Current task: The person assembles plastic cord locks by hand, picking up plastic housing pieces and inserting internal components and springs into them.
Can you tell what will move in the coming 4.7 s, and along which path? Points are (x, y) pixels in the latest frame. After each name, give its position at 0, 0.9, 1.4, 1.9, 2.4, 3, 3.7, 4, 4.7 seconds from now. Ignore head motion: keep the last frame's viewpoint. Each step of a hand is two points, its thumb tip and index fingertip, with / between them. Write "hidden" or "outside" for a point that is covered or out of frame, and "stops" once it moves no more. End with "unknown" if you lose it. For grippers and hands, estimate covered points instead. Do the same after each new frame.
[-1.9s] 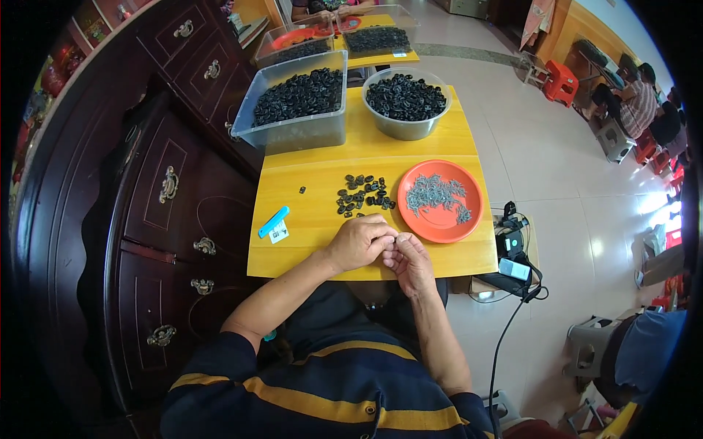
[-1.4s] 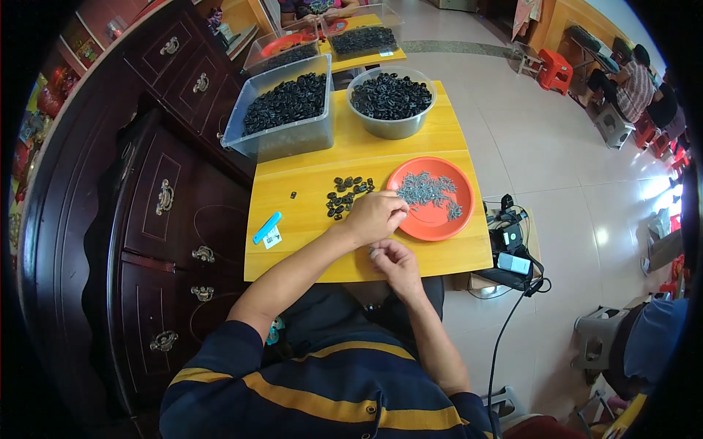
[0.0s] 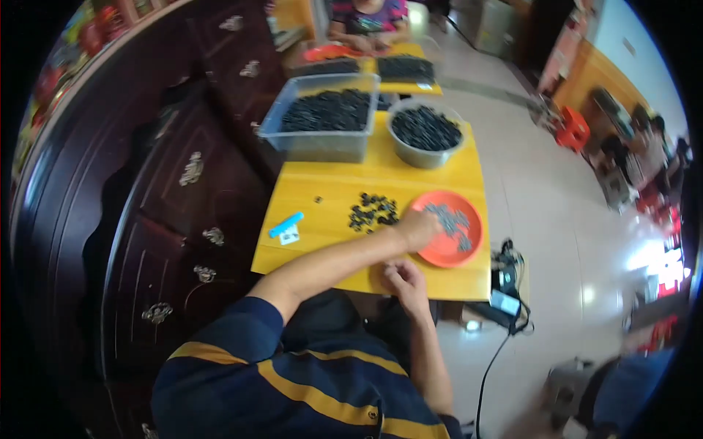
small metal spring: hidden hidden (409, 238) (386, 253) (388, 258) (388, 260) hidden hidden hidden
left hand: (432, 235)/(432, 235) (437, 243)/(436, 239) (406, 239)/(406, 236) (385, 258)/(386, 251) (385, 260)/(390, 251) (386, 261)/(390, 251) (381, 260)/(387, 248) (355, 232)/(358, 224) (357, 236)/(358, 234)

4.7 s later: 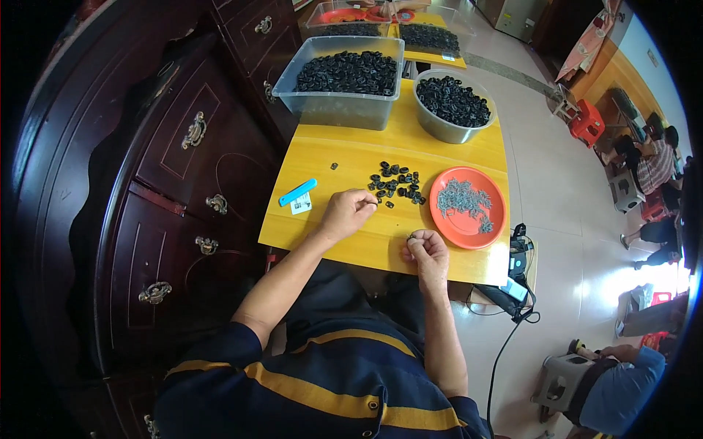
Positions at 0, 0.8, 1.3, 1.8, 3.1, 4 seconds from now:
black cord lock plunger: (376, 202) (402, 235) (397, 228) (399, 231) stops
left hand: (373, 207)/(374, 205) (401, 239)/(411, 232) (394, 230)/(400, 219) (395, 236)/(402, 225) (405, 244)/(412, 227) (404, 242)/(409, 230)

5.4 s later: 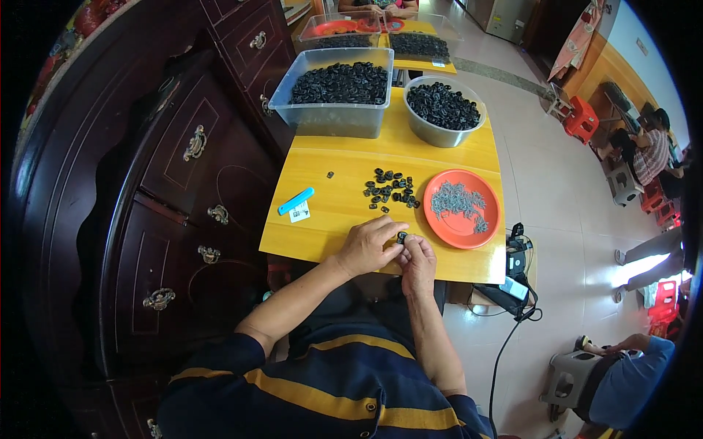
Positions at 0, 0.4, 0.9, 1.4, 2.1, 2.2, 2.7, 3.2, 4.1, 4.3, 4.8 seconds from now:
black cord lock housing: (402, 237) (401, 238) (401, 239) (403, 240) (403, 239) (404, 239) (404, 239) (368, 237) hidden hidden hidden
left hand: (399, 244)/(404, 226) (400, 244)/(402, 232) (401, 244)/(403, 233) (402, 245)/(402, 234) (403, 243)/(404, 234) (403, 244)/(405, 232) (403, 243)/(404, 236) (366, 240)/(370, 236) (373, 210)/(377, 199) (374, 207)/(376, 196) (376, 211)/(374, 207)
right hand: (410, 237)/(407, 240) (410, 237)/(407, 239) (411, 238)/(408, 240) (410, 239)/(410, 241) (410, 239)/(410, 241) (412, 239)/(410, 241) (411, 239)/(410, 241) (394, 245)/(392, 253) stops

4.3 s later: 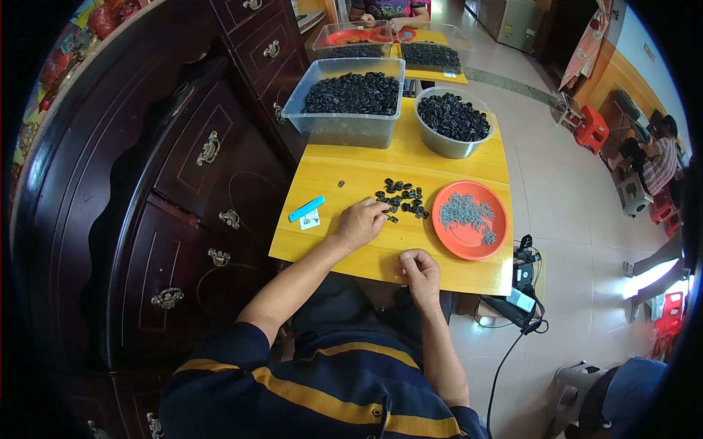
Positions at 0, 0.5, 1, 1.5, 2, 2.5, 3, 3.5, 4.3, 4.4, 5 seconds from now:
black cord lock housing: (387, 216) (386, 216) (402, 236) (415, 241) (429, 246) (442, 251) (436, 252) (437, 252) (430, 252) stops
small metal spring: hidden hidden hidden hidden hidden hidden hidden (436, 220) (417, 246) (418, 246) (422, 249)
left hand: (383, 216)/(386, 205) (385, 220)/(384, 216) (398, 228)/(400, 235) (420, 249)/(421, 246) (452, 225)/(452, 221) (452, 223)/(452, 223) (451, 223)/(452, 220) (433, 217)/(436, 213) (414, 251)/(420, 243) stops
right hand: (405, 255)/(402, 260) (405, 254)/(401, 259) (411, 249)/(408, 249) (431, 248)/(422, 250) (430, 255)/(430, 260) (429, 255)/(429, 250) stops

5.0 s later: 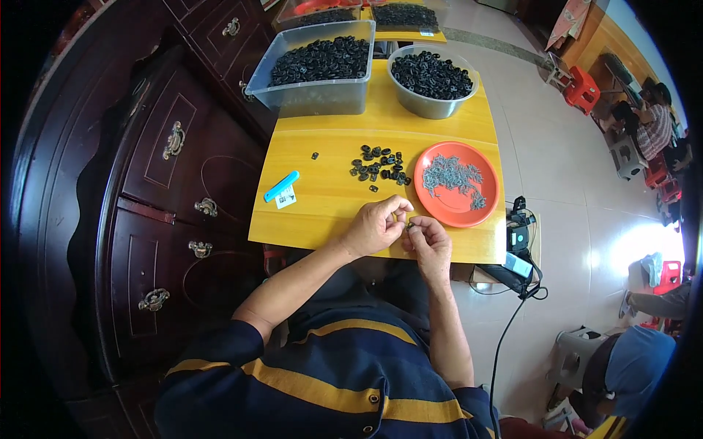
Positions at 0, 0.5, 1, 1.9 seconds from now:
left hand: (401, 223)/(407, 210) (400, 223)/(406, 210) (403, 223)/(409, 210) (387, 181)/(383, 176)

